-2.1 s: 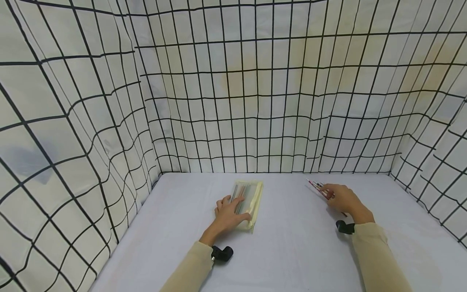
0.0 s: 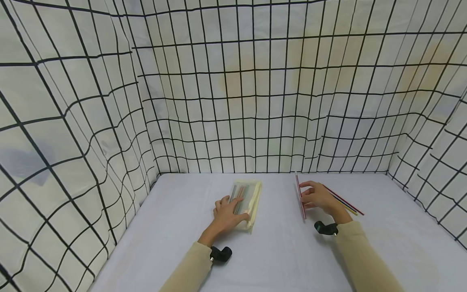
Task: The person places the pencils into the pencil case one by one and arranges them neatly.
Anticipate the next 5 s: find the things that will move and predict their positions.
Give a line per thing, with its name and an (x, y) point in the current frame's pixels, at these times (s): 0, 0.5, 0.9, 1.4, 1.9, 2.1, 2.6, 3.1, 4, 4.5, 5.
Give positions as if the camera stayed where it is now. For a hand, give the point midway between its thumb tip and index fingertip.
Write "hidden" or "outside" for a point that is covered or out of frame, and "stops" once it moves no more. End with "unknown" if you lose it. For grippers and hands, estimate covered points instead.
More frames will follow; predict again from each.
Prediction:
red striped pencil: (301, 196) (293, 197) (285, 199) (274, 203) (263, 208) (259, 207) (256, 208) hidden hidden hidden hidden
right hand: (290, 193) (283, 192) (276, 193) (265, 197) (254, 202) (251, 200) (246, 198) (244, 200) (271, 187) (292, 185) (305, 185)

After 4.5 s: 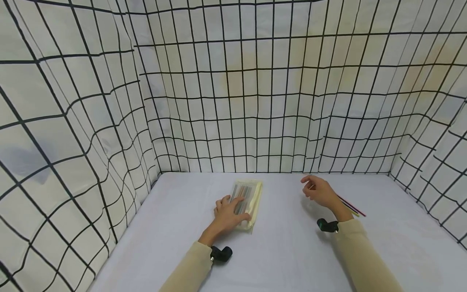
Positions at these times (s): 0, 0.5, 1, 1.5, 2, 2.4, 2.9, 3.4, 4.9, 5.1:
yellow pencil: (340, 203) (340, 203) (340, 203) (340, 203) (334, 198) (332, 201) (331, 201) (331, 201) (322, 196) (321, 195)
right hand: (293, 186) (306, 186) (315, 190) (320, 193) (320, 194) (319, 197) (319, 198) (317, 198) (308, 190) (307, 188)

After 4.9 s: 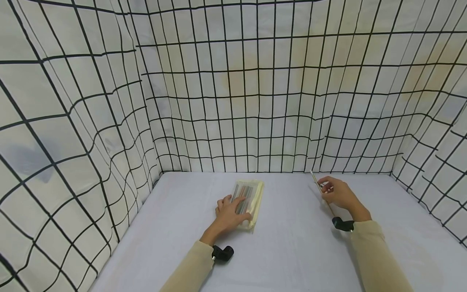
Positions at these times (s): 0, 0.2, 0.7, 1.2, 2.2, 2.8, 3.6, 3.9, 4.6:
yellow pencil: (323, 195) (323, 195) (316, 194) (308, 193) (287, 200) (278, 206) (263, 208) (259, 208) hidden
right hand: (310, 189) (309, 188) (304, 184) (297, 182) (277, 191) (268, 197) (254, 199) (251, 197) (250, 197)

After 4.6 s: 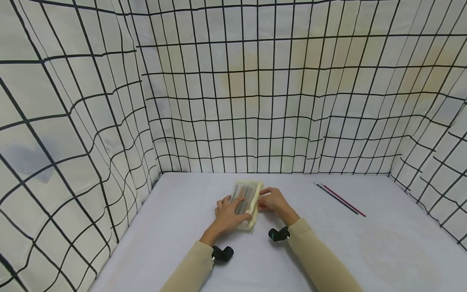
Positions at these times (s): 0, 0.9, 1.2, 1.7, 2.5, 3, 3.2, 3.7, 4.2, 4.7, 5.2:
right hand: (250, 197) (277, 191) (287, 191) (301, 190) (319, 192) (324, 195) (324, 196) (325, 197) (325, 199) (323, 199) (318, 196)

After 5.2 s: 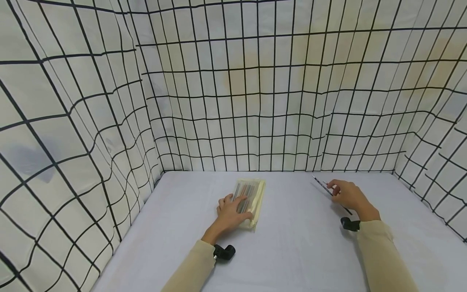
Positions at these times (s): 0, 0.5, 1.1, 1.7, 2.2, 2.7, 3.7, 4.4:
dark striped pencil: (333, 196) (329, 195) (320, 196) (310, 196) (303, 195) (298, 196) (289, 200) (273, 209)
right hand: (320, 194) (314, 191) (307, 189) (298, 189) (292, 188) (287, 189) (278, 193) (263, 202)

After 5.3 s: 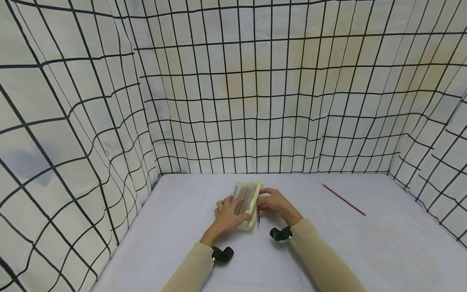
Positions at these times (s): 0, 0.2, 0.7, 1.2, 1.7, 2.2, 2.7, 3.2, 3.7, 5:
right hand: (248, 198) (245, 199) (247, 200) (245, 200) (264, 190) (297, 188) (317, 191) (327, 195) (330, 198) (325, 198)

